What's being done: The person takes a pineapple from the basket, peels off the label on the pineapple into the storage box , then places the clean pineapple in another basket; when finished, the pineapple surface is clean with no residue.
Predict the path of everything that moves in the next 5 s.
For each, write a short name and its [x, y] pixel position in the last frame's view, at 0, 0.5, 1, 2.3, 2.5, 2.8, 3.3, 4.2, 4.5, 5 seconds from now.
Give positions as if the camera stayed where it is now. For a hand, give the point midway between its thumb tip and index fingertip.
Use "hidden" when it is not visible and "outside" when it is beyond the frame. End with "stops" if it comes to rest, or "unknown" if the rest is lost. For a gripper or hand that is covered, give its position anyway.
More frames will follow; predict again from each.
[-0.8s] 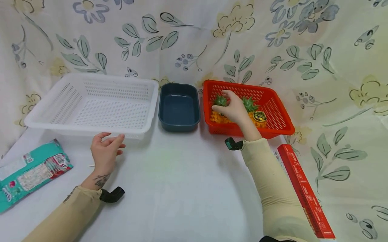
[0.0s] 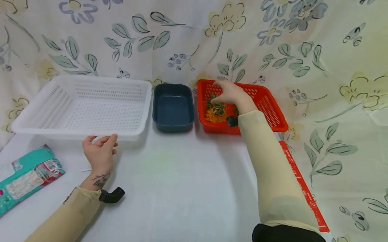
small pineapple: [216, 111] [216, 111] [214, 113] [213, 113] [214, 113] [214, 109] [218, 97] [179, 132] [168, 155] [168, 169]
right hand: [212, 92] [211, 106] [208, 106] [209, 107] [210, 105] [211, 99] [212, 91] [180, 141] [175, 163] [176, 173]

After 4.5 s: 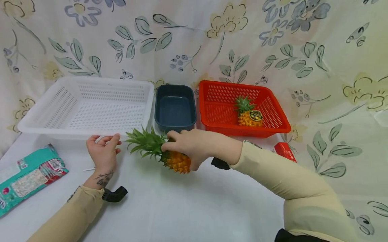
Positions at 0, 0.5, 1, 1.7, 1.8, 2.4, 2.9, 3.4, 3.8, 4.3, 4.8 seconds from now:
small pineapple: [167, 155] [167, 168] [166, 169] [167, 168] [167, 168] [170, 165] [170, 164] [172, 158] [173, 149] [173, 144] [173, 143]
round pineapple label: hidden hidden hidden hidden hidden [182, 157] [183, 157] [185, 150] [186, 141] [185, 137] [185, 135]
left hand: [107, 133] [107, 134] [109, 134] [147, 161] [147, 162] [147, 164] [147, 164] [149, 156] [151, 147] [150, 142] [150, 140]
right hand: [175, 163] [177, 173] [175, 173] [175, 173] [174, 172] [199, 148] [184, 162] [185, 156] [187, 148] [186, 142] [185, 141]

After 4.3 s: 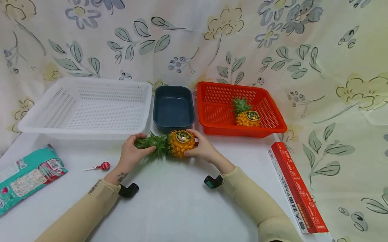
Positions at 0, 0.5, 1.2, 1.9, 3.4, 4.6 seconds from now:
round pineapple label: [183, 136] [183, 135] [182, 135] [182, 135] [167, 129] hidden
right hand: [185, 142] [184, 141] [187, 134] [188, 135] [171, 131] [175, 110]

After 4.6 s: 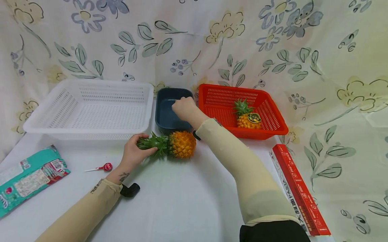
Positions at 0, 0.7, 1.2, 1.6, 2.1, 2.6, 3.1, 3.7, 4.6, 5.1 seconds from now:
small pineapple: [173, 145] [173, 145] [173, 145] [173, 146] [172, 145] [172, 146] [172, 147] [172, 147] [170, 147] [174, 158]
left hand: [151, 143] [151, 143] [151, 143] [150, 143] [151, 143] [151, 144] [150, 147] [163, 145] [190, 147] [189, 167]
right hand: [177, 112] [177, 112] [179, 111] [194, 113] [214, 131] [219, 130] stops

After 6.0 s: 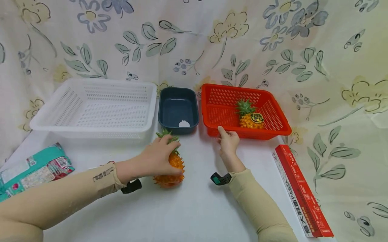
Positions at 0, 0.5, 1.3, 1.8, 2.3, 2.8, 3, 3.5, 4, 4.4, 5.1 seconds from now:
small pineapple: [170, 165] [170, 164] [163, 165] [162, 157] [149, 107] [129, 94] [128, 98] [134, 111] [126, 114] stops
left hand: [181, 161] [179, 163] [168, 170] [165, 163] [152, 112] [136, 97] [134, 100] [136, 102] [140, 90] [114, 104] [93, 140]

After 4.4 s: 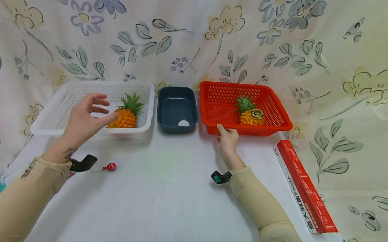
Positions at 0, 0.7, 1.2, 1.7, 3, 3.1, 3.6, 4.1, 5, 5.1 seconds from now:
left hand: [111, 106] [92, 143] [86, 135] stops
right hand: [221, 125] [221, 126] [220, 126] [218, 129] [262, 80] [262, 85] [256, 106] [251, 110] [254, 106] [255, 105]

